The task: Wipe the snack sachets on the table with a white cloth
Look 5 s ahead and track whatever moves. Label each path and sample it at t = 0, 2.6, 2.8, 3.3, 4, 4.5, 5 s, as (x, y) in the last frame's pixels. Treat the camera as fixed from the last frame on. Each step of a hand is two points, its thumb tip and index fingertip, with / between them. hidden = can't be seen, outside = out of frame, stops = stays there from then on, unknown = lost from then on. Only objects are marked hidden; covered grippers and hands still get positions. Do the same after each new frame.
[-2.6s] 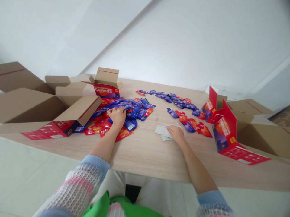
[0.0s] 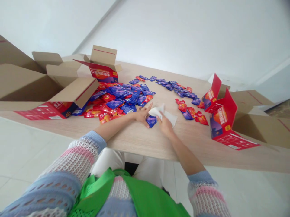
white cloth: (162, 114) (151, 117) (151, 116) (150, 123) (166, 111) (175, 108) (163, 114)
blue snack sachet: (151, 121) hidden hidden (153, 120) (153, 120) (156, 116) (155, 120)
right hand: (159, 116)/(159, 113) (152, 122)/(149, 116) (152, 120)/(151, 114) (151, 124)/(152, 126) (169, 112)/(172, 114) (176, 109)/(178, 112) (163, 118)/(161, 111)

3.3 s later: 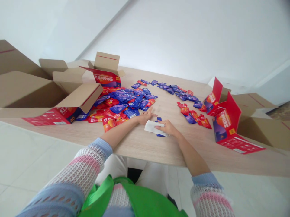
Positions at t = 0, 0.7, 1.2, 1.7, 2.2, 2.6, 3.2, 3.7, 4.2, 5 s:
white cloth: (154, 127) (170, 115) (178, 112) (167, 118) (161, 130) (161, 122) (157, 132) (162, 124) (164, 118) (160, 116)
blue snack sachet: (160, 127) (160, 127) (163, 120) (161, 124) (161, 123) (151, 135) (149, 134) (144, 142) (149, 135) (154, 129)
left hand: (153, 127)/(155, 108) (156, 129)/(155, 108) (167, 128)/(160, 111) (160, 131)/(159, 116) (158, 130)/(160, 116) (149, 137)/(155, 124) (151, 136)/(157, 121) (151, 137)/(156, 121) (151, 136)/(156, 119) (153, 136)/(156, 118)
right hand: (156, 128)/(157, 130) (173, 116)/(176, 117) (180, 113)/(181, 115) (167, 122)/(165, 115) (167, 134)/(162, 131) (164, 124)/(162, 120) (165, 137)/(155, 132) (167, 126)/(160, 121) (165, 120)/(160, 115) (160, 117)/(159, 114)

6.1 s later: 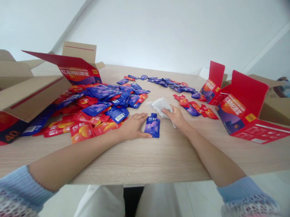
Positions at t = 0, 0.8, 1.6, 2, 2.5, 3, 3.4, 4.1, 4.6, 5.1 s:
white cloth: (162, 108) (161, 107) (154, 128) (170, 111) (153, 120) (164, 112) (150, 119) (160, 110) (154, 115) (162, 108)
blue snack sachet: (153, 126) (152, 124) (153, 120) (153, 126) (153, 128) (153, 124) (152, 127) (153, 124) (154, 125) (154, 122)
right hand: (160, 110)/(160, 110) (162, 109)/(162, 108) (158, 136)/(155, 132) (168, 114)/(172, 114) (154, 122)/(154, 119) (163, 114)/(167, 114) (152, 122)/(154, 119) (158, 114)/(161, 114) (154, 118)/(158, 118) (162, 111)/(165, 112)

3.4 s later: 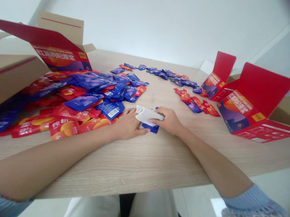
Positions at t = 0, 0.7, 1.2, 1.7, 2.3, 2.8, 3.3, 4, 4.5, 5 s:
white cloth: (149, 116) (160, 105) (154, 111) (162, 103) (161, 107) (164, 102) (153, 110) (164, 103) (156, 104) (161, 104)
blue snack sachet: (151, 125) (152, 122) (153, 123) (154, 119) (154, 120) (154, 119) (152, 123) (155, 119) (146, 111) hidden
left hand: (150, 131)/(150, 117) (149, 131)/(151, 114) (150, 131)/(151, 115) (149, 131)/(151, 113) (150, 131)/(151, 114) (149, 131)/(150, 114) (149, 132)/(151, 115) (157, 136)/(150, 108) (139, 107)/(141, 109) unknown
right hand: (151, 120)/(153, 116) (158, 110)/(161, 110) (153, 115)/(158, 114) (162, 107)/(165, 107) (161, 111)/(165, 111) (163, 105)/(166, 105) (153, 114)/(156, 112) (165, 107)/(168, 106) (159, 110)/(161, 106) (162, 109)/(167, 103)

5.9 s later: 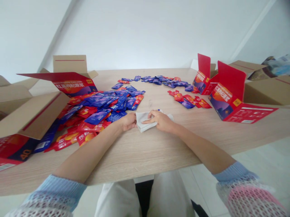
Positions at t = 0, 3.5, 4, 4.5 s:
white cloth: (147, 121) (168, 108) (164, 114) (170, 113)
blue snack sachet: hidden hidden (148, 119) (103, 76)
right hand: (156, 122)/(144, 122) (162, 106)/(163, 105) (152, 113)/(153, 110) (163, 110)/(166, 107)

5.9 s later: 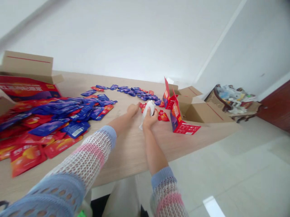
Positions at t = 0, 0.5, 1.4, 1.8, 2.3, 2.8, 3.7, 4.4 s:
white cloth: (148, 112) (141, 112) (112, 133) (125, 126) (112, 131) (128, 123) (127, 127) (108, 135)
red snack sachet: (139, 110) (135, 109) (107, 138) (112, 133) (110, 139) (113, 133) (111, 132) (115, 126)
right hand: (151, 109)/(153, 108) (142, 108)/(144, 108) (107, 137)/(103, 133) (120, 125)/(121, 123) (116, 133)/(104, 131) (131, 125)/(122, 119) (130, 129)/(120, 129) (109, 140)/(95, 139)

